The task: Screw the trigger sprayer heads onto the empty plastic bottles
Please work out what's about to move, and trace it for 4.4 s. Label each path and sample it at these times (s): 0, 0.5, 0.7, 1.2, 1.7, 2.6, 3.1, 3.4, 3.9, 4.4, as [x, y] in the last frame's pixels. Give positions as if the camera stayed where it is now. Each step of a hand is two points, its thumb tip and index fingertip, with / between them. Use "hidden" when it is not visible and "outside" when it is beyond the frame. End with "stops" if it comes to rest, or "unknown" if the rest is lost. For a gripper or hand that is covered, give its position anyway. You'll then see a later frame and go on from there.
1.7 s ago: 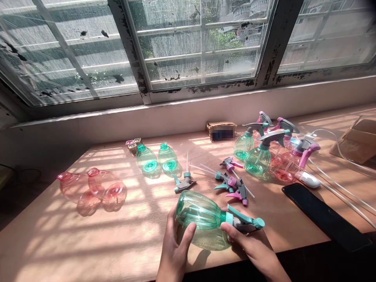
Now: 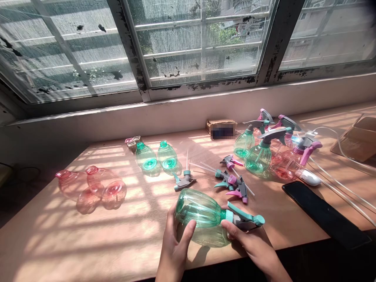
right hand: [222, 220]/[223, 220] [222, 219]/[222, 216] [223, 219]/[222, 215] [223, 218]/[222, 217] [222, 218]/[222, 211] [222, 218]/[222, 215] [222, 220]/[232, 235] [223, 219]/[230, 232] [224, 217]/[225, 219] [223, 220]/[223, 216]

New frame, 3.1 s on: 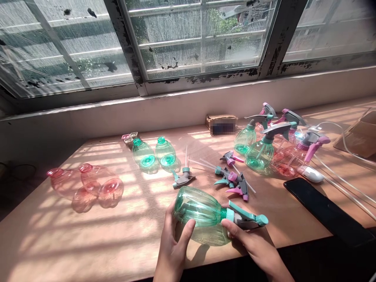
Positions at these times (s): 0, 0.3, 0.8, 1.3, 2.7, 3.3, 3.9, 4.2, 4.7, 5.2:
right hand: [222, 219]/[232, 235] [223, 218]/[231, 231] [224, 216]/[225, 217] [223, 219]/[223, 215] [224, 220]/[223, 216] [223, 217]/[223, 210] [223, 217]/[224, 213] [223, 217]/[223, 211] stops

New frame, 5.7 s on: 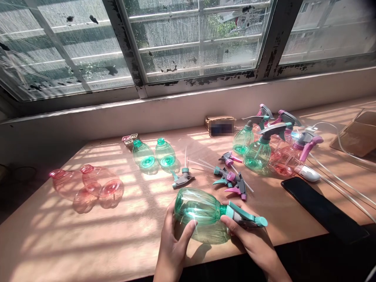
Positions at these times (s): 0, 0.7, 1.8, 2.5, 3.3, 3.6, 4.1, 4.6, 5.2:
left hand: [190, 217]/[180, 198] [191, 216]/[182, 196] [196, 223]/[178, 199] [193, 222]/[174, 199] [191, 221]/[177, 198] [195, 223]/[177, 198] [196, 224]/[176, 197] [195, 224]/[181, 198] [192, 222]/[178, 199]
right hand: [221, 214]/[221, 208] [221, 214]/[221, 208] [222, 214]/[222, 208] [219, 221]/[221, 213] [219, 223]/[220, 212] [223, 217]/[224, 216] [222, 219]/[221, 215] [223, 217]/[222, 211] [222, 218]/[221, 217]

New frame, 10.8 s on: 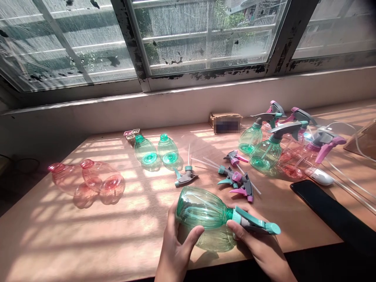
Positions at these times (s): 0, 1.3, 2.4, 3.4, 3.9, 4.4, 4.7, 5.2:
right hand: [228, 218]/[227, 214] [229, 218]/[228, 215] [229, 217]/[228, 214] [229, 217]/[235, 237] [229, 218]/[228, 223] [229, 217]/[227, 217] [229, 218]/[228, 217] [229, 217]/[228, 213]

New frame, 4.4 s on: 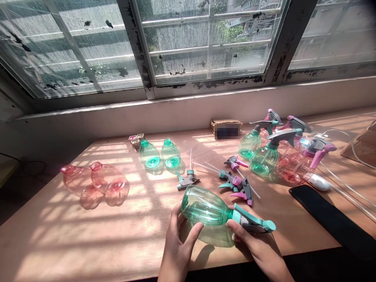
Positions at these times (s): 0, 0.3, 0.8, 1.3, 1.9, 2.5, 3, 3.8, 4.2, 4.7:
right hand: [229, 218]/[228, 219] [229, 218]/[228, 219] [229, 218]/[229, 215] [231, 218]/[228, 214] [231, 217]/[229, 211] [230, 217]/[228, 213] [230, 216]/[230, 212] [230, 218]/[229, 215] stops

